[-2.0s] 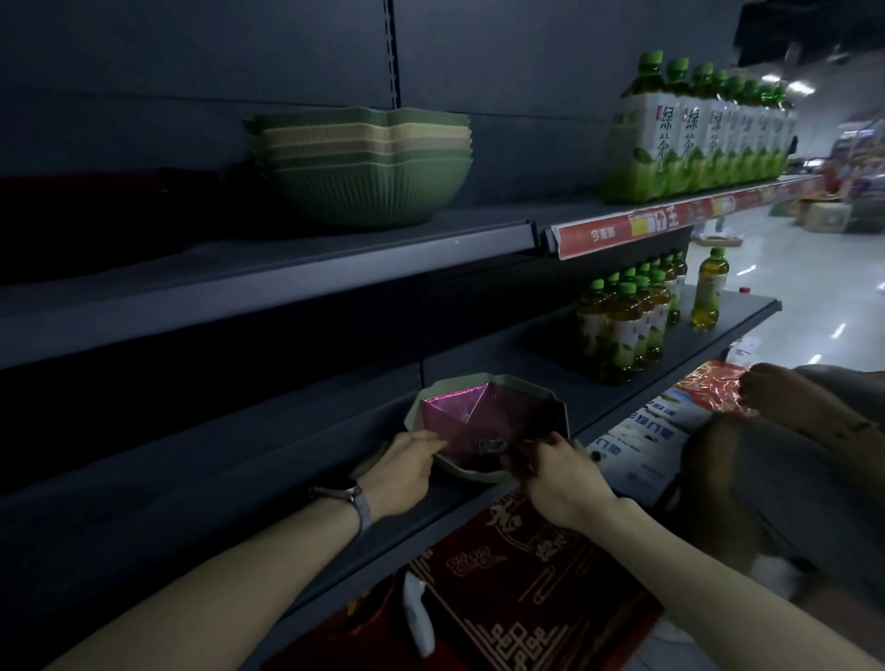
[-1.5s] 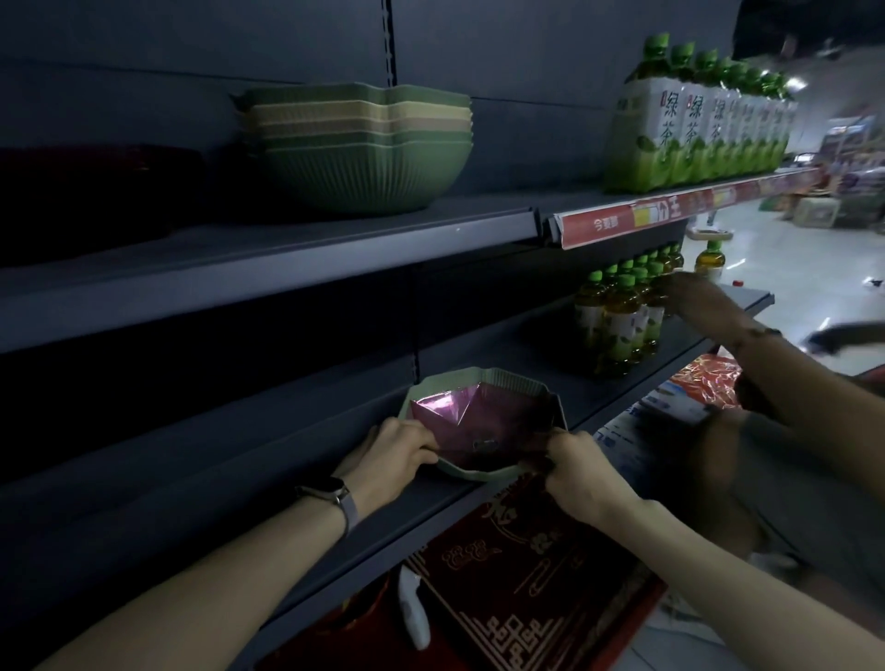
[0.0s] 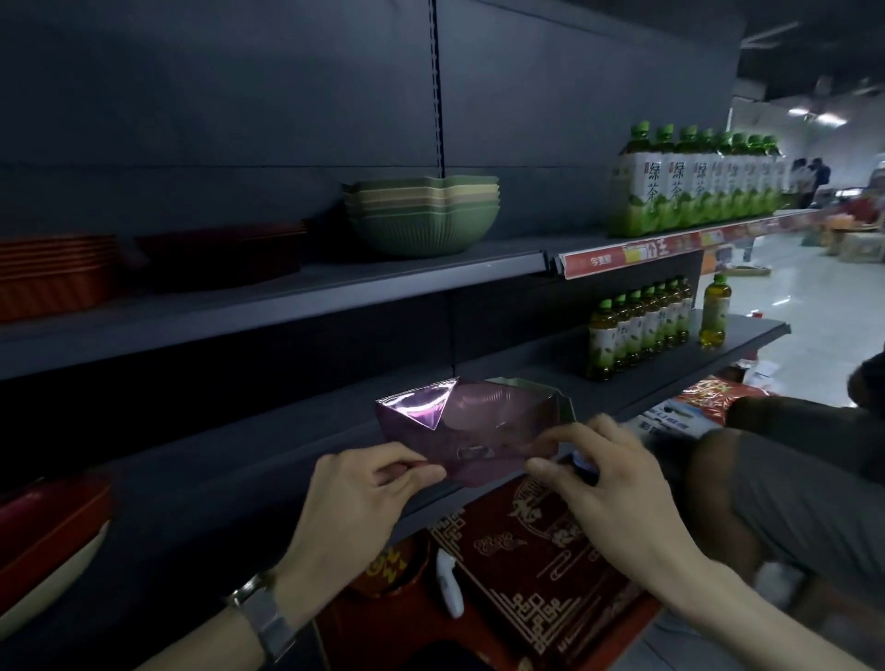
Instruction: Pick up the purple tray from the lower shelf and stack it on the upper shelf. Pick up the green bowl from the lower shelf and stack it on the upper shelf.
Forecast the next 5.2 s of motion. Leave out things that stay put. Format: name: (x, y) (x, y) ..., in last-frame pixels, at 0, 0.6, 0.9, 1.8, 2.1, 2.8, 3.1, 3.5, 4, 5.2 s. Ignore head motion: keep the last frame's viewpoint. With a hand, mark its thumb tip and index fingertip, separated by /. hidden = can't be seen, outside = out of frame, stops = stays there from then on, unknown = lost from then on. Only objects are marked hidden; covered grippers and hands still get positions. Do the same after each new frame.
translucent purple faceted tray: (470, 426) (446, 377) (373, 302) (192, 103) (216, 139) (249, 238) (251, 237) (252, 239) (256, 239) (227, 239)
left hand: (440, 475)/(440, 477) (378, 489)/(387, 438) (287, 437)/(300, 393) (158, 176)/(158, 176) (165, 190)/(188, 190) (186, 221)/(200, 221) (183, 210)/(174, 206) (192, 223)/(171, 222) (192, 228)/(163, 218) (369, 325)/(385, 321)
right hand: (535, 463)/(538, 446) (538, 499)/(547, 456) (460, 436)/(465, 416) (279, 178)/(268, 167) (278, 183)/(273, 178) (287, 214)/(285, 218) (284, 209)/(284, 213) (283, 220)/(284, 226) (282, 222)/(282, 227) (428, 296)/(428, 300)

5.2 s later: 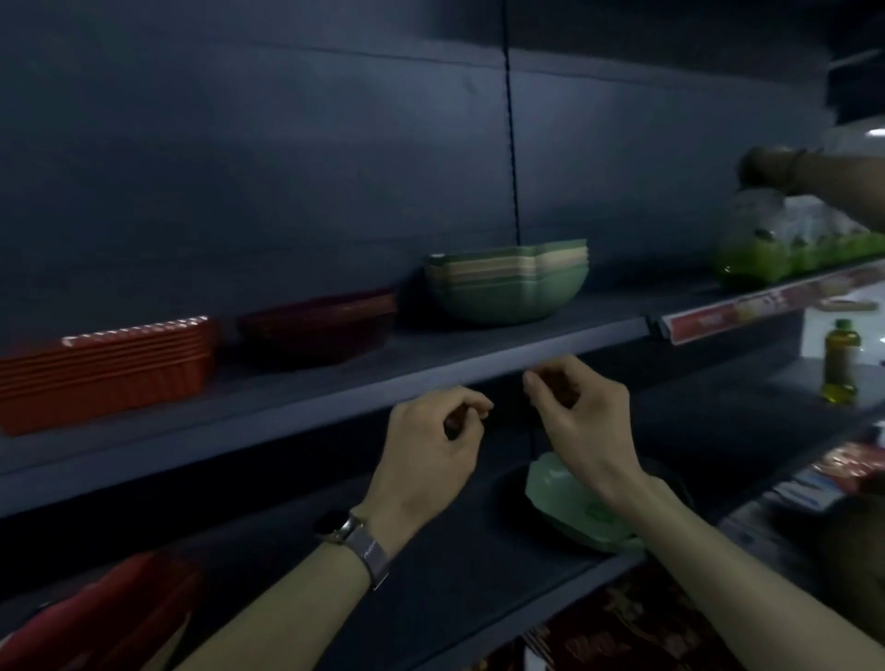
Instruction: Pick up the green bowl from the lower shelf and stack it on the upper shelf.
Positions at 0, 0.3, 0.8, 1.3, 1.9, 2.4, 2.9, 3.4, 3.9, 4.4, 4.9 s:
green ribbed bowl: (588, 505) (588, 505) (609, 497) (606, 501) (637, 509) (693, 466) (660, 284) (575, 153) (523, 199) (511, 238) (509, 248)
left hand: (470, 412)/(488, 407) (545, 469)/(562, 477) (579, 542)/(548, 484) (586, 556)/(562, 537) (606, 565)/(581, 537) (631, 546)/(621, 506) (572, 354)/(567, 310) (530, 190)/(506, 167) (499, 217)/(479, 202) (493, 242)/(470, 245) (488, 242)/(475, 254)
right hand: (531, 376)/(531, 380) (634, 471)/(643, 491) (659, 525)/(681, 504) (657, 544)/(670, 520) (725, 564)/(746, 551) (854, 564)/(861, 528) (807, 362)/(836, 323) (673, 176)/(693, 130) (592, 183)/(603, 175) (570, 201)/(578, 208) (558, 221)/(573, 225)

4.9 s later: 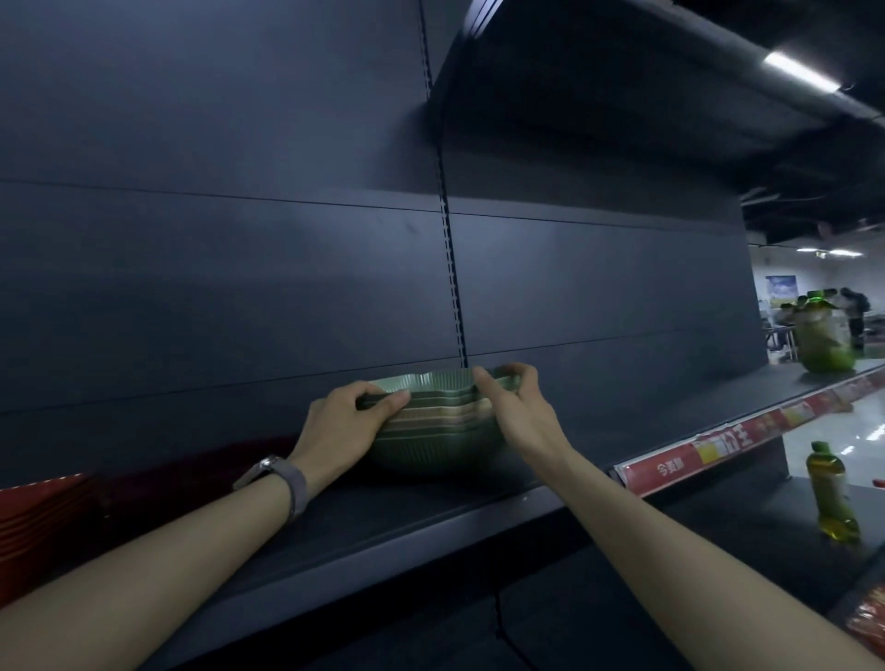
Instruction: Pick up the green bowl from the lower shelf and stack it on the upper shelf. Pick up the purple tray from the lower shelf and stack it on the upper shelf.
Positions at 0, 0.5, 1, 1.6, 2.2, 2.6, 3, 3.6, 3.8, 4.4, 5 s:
green ribbed bowl: (436, 392) (437, 394) (414, 404) stops
left hand: (406, 390)/(396, 399) (412, 400)/(386, 390) (367, 458)/(382, 438) outside outside outside outside outside outside unknown
right hand: (482, 366)/(505, 365) (474, 378)/(508, 362) (442, 440)/(436, 425) outside outside outside outside outside outside outside unknown

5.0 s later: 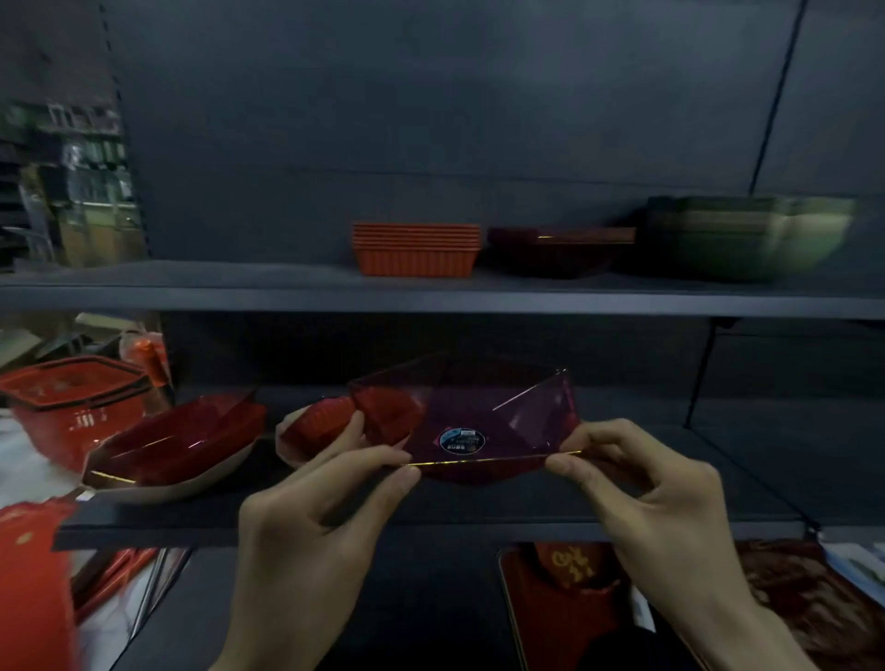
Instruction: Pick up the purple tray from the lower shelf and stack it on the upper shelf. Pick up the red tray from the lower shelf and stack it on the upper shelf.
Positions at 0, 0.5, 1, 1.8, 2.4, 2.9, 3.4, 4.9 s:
translucent purple faceted tray: (465, 415) (584, 276) (619, 131) (579, 221) (574, 235) (573, 235) (569, 232) hidden
left hand: (412, 490)/(412, 468) (517, 352)/(517, 327) (556, 179)/(562, 163) (542, 203)/(547, 208) (542, 230)/(541, 224) (541, 239)/(538, 229) (532, 238)/(540, 226) (359, 448)/(352, 432)
right hand: (554, 466)/(562, 456) (704, 351)/(714, 338) (711, 175)/(715, 171) (630, 203)/(632, 208) (625, 223)/(623, 226) (612, 235)/(619, 223) (615, 236)/(616, 222) (400, 420)/(404, 396)

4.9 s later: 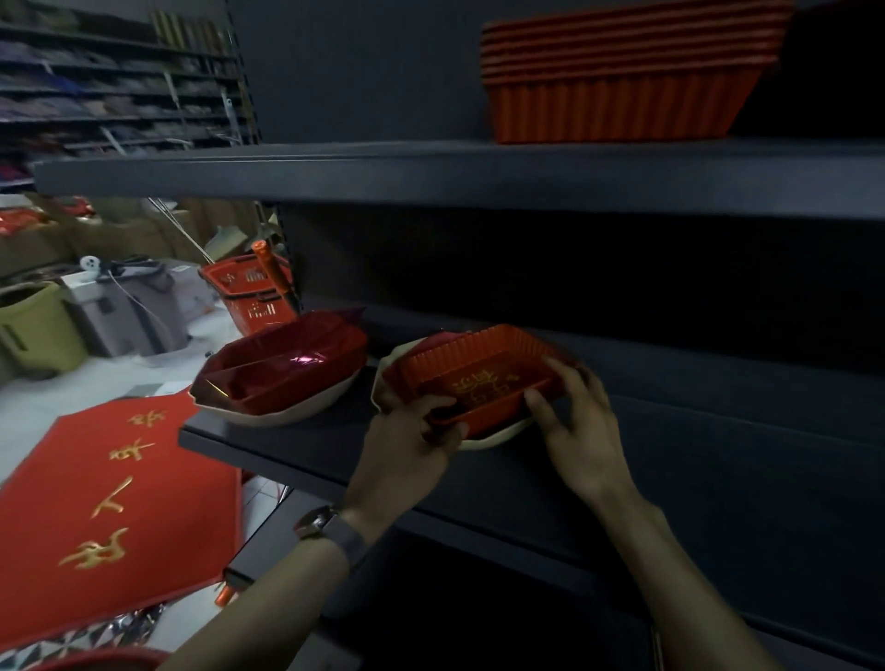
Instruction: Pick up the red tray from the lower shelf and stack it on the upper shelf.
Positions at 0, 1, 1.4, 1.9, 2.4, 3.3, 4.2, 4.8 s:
red ribbed rectangular tray: (473, 379) (466, 404) (404, 457) (191, 501) hidden outside (616, 27) (612, 39)
left hand: (464, 424)/(458, 396) (430, 461)/(413, 403) (337, 522)/(313, 491) outside unknown
right hand: (531, 392)/(543, 354) (537, 440)/(552, 428) (518, 486)/(537, 445) (466, 587)/(545, 500) unknown

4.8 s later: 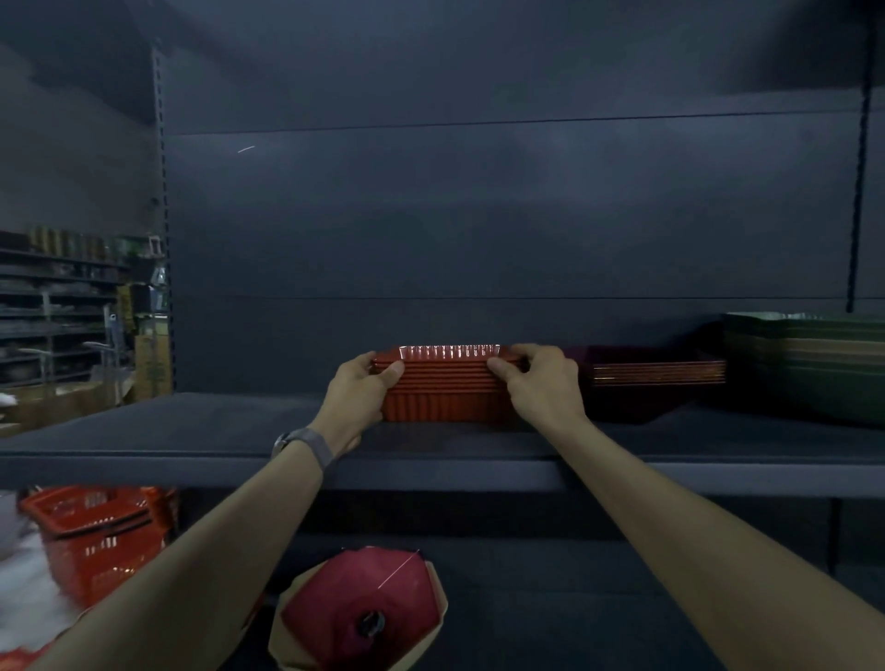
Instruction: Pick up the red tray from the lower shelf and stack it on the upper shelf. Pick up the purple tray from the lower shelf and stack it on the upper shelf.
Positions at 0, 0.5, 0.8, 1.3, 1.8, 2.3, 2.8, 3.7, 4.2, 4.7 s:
translucent purple faceted tray: (359, 606) (359, 606) (359, 606) (359, 606) (359, 606) (366, 612) (374, 619) (408, 631) outside (590, 653)
left hand: (398, 362)/(398, 358) (400, 379)/(393, 363) (357, 437)/(375, 410) (329, 653)/(350, 651) outside/(369, 663) outside/(367, 669) (358, 664)/(360, 662) outside/(359, 653) outside outside
right hand: (495, 355)/(514, 345) (499, 363)/(511, 340) (446, 427)/(439, 426) (453, 636)/(431, 629) (427, 648)/(414, 602) (447, 648)/(424, 639) (438, 625)/(440, 628) (468, 644)/(481, 639) outside outside

